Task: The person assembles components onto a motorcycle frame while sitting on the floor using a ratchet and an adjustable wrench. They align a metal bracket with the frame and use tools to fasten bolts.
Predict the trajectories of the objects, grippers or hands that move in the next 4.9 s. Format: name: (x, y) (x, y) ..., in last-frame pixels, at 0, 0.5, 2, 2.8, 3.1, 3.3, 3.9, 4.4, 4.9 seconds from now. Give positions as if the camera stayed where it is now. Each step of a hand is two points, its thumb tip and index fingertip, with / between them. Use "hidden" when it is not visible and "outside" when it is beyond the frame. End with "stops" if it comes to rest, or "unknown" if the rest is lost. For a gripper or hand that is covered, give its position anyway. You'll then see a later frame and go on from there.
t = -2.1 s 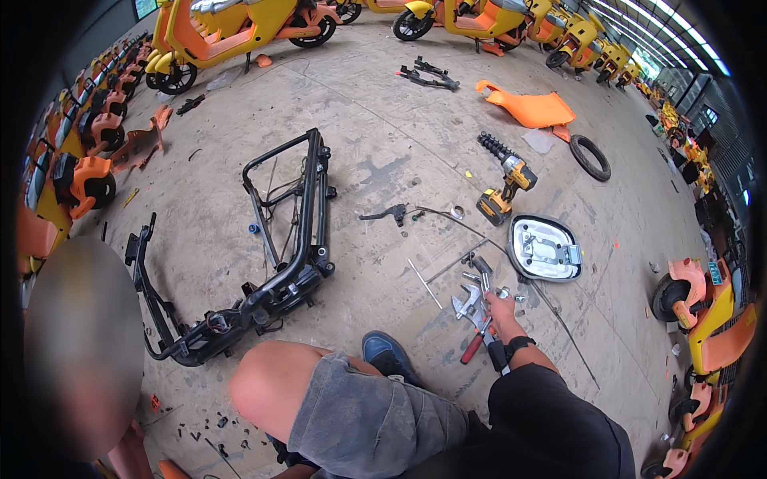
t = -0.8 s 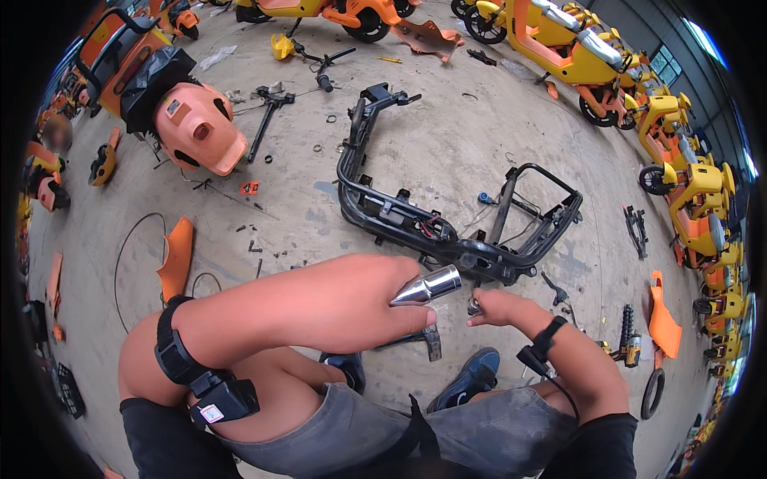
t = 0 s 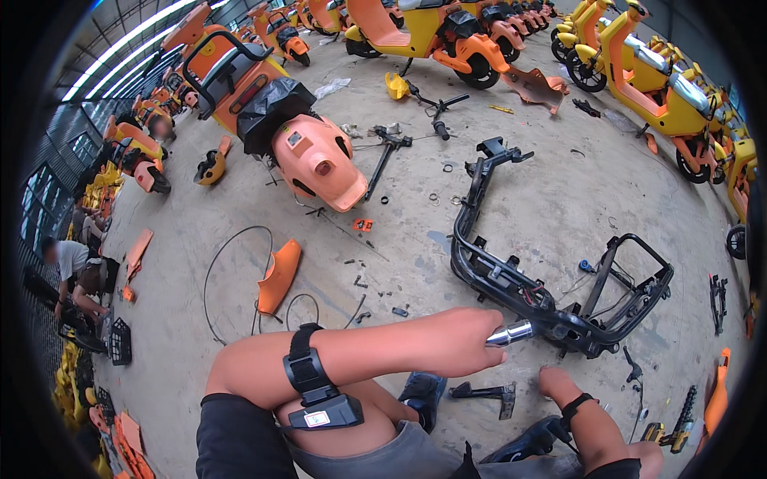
red-handled ratchet wrench: (578, 395) (561, 408) stops
chrome deep socket: (512, 333) (586, 350) (615, 326) (618, 315) (671, 287) (653, 295) (616, 273) (625, 310) (621, 314)
black kickstand with metal bracket: (489, 394) (489, 394) (492, 399) (512, 388) (552, 301) (555, 293) (566, 276) (577, 284) (586, 288)
left hand: (505, 357)/(486, 343) (571, 371)/(561, 347) (496, 407)/(485, 403) (512, 409)/(505, 396) (575, 337)/(564, 325) (575, 316)/(562, 310) (585, 309)/(573, 288) (583, 327)/(573, 290) (583, 329)/(571, 286)
right hand: (542, 384)/(544, 374) (623, 325)/(580, 367) (646, 308)/(633, 319) (651, 304)/(632, 313) (694, 293)/(672, 301) (674, 295)/(651, 302) (630, 281)/(607, 286) (635, 301)/(602, 329) (611, 323)/(604, 325)

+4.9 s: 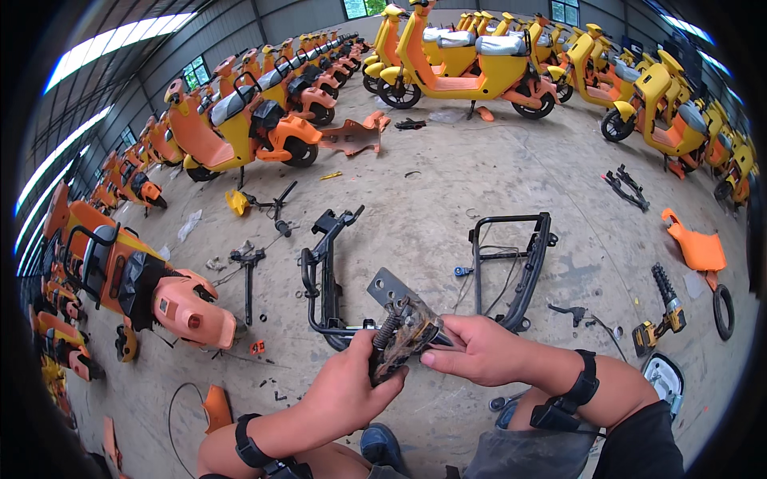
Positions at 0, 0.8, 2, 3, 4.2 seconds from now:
chrome deep socket: (441, 339) (432, 329) (429, 326) (445, 333) (442, 332)
black kickstand with metal bracket: (395, 335) (388, 349) stops
left hand: (405, 374)/(375, 344) (412, 376)/(391, 369) (413, 370)/(394, 365) (411, 371)/(389, 356) (412, 370)/(393, 362)
right hand: (424, 359)/(434, 355) (440, 340)/(444, 314) (426, 344)/(431, 311) (439, 314)/(428, 344) (436, 312)/(430, 343)

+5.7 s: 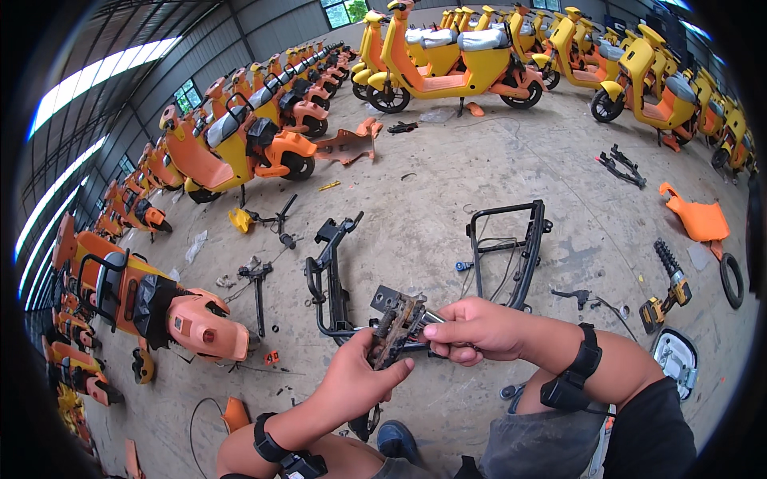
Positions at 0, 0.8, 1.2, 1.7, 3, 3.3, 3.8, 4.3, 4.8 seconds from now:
chrome deep socket: (434, 320) (435, 325) (437, 328) (442, 326) (445, 335) (435, 331) (436, 327) stops
black kickstand with metal bracket: (391, 336) (401, 341) (395, 343) (399, 341) (396, 340) (398, 349) (400, 349) (400, 350) (394, 341)
left hand: (414, 365)/(396, 348) (423, 370)/(404, 358) (419, 368)/(404, 358) (419, 374)/(403, 355) (416, 373)/(403, 355) (420, 375)/(403, 362) (424, 363)/(409, 363) (424, 363)/(411, 361) (414, 360)/(404, 357)
right hand: (427, 330)/(438, 347) (432, 342)/(449, 327) (423, 343)/(434, 340) (425, 338)/(442, 356) (432, 317)/(423, 349) (425, 340)/(442, 343) (433, 325)/(433, 342) (429, 337)/(438, 336) (426, 321)/(426, 339)

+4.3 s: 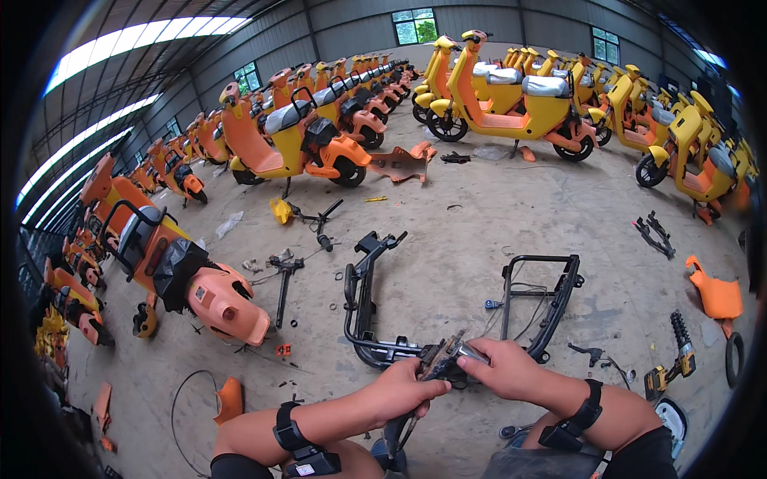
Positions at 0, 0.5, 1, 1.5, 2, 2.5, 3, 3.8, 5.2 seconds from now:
black kickstand with metal bracket: (434, 369) (430, 359) (429, 360) (430, 360) (430, 356) (434, 364) (432, 355) (431, 360) (426, 350)
left hand: (454, 384)/(440, 381) (445, 380)/(434, 376) (447, 380)/(434, 376) (442, 382)/(432, 376) (446, 384)/(434, 373) (449, 382)/(436, 378) (449, 384)/(437, 370) (445, 385)/(436, 373) (439, 379)/(429, 362)
right hand: (463, 361)/(469, 363) (463, 346)/(458, 363) (458, 355)/(461, 355) (459, 347)/(456, 352) (469, 342)/(464, 367) (461, 358)/(470, 349) (479, 331)/(465, 363) (479, 334)/(464, 360) (477, 348)/(467, 332)

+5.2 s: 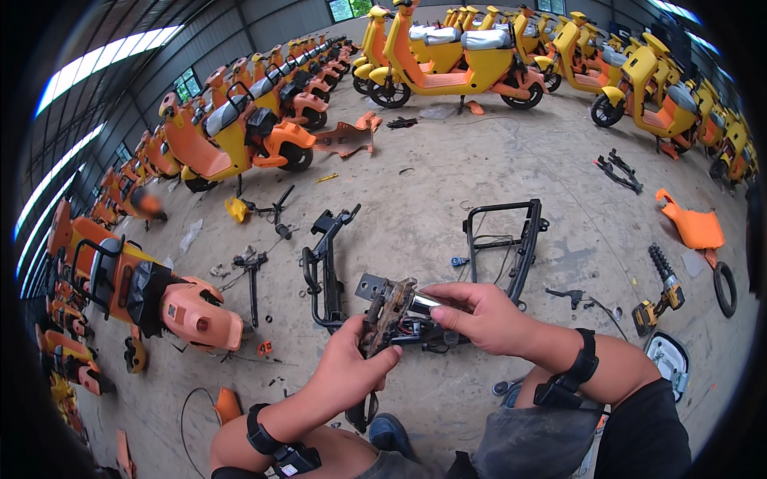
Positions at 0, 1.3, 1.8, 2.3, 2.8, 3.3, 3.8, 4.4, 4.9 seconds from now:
right hand: (434, 312)/(422, 296) (431, 318)/(426, 296) (429, 314)/(424, 304) (424, 322)/(426, 311) (426, 322)/(429, 302) (427, 327)/(429, 308) (425, 330)/(428, 312) (424, 327)/(419, 296) (420, 334)/(422, 312)

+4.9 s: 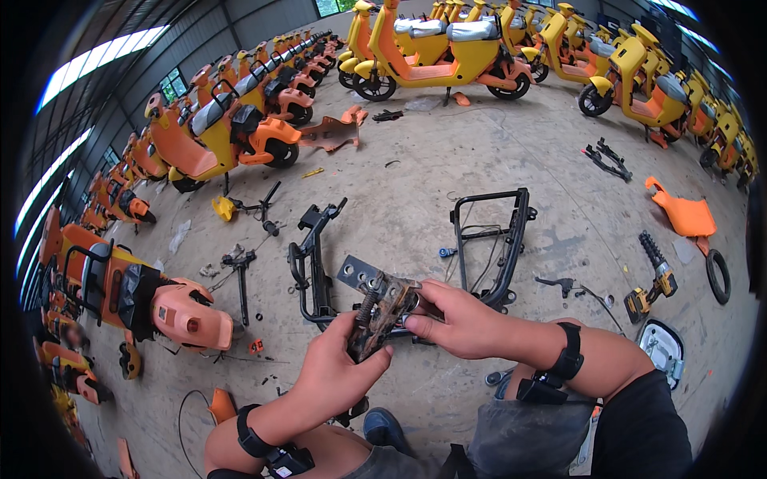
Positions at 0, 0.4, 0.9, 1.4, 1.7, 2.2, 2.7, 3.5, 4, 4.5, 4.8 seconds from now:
chrome deep socket: (424, 308) (427, 307) (423, 307) (417, 303) (421, 304) (429, 315) (432, 313) (434, 299) (433, 303) (440, 299) (431, 290)
black kickstand with metal bracket: (378, 317) (376, 318) (374, 318) (370, 318) (375, 322) (377, 323) (379, 323) (356, 335) (362, 337) (333, 332) (317, 326)
left hand: (386, 350)/(370, 322) (387, 353)/(369, 325) (385, 351)/(368, 323) (382, 351)/(366, 324) (386, 355)/(370, 326) (389, 358)/(373, 330) (390, 360)/(374, 328) (366, 355)/(369, 339) (362, 369)/(378, 350) (322, 374)/(349, 353) (312, 358)/(331, 340)
right hand: (407, 326)/(408, 303) (404, 328)/(404, 300) (404, 325)/(401, 299) (405, 321)/(403, 299) (405, 322)/(405, 303) (404, 331)/(410, 315) (407, 329)/(405, 312) (408, 317)/(417, 291) (409, 325)/(413, 278) (410, 322)/(419, 267) (406, 306)/(416, 273)

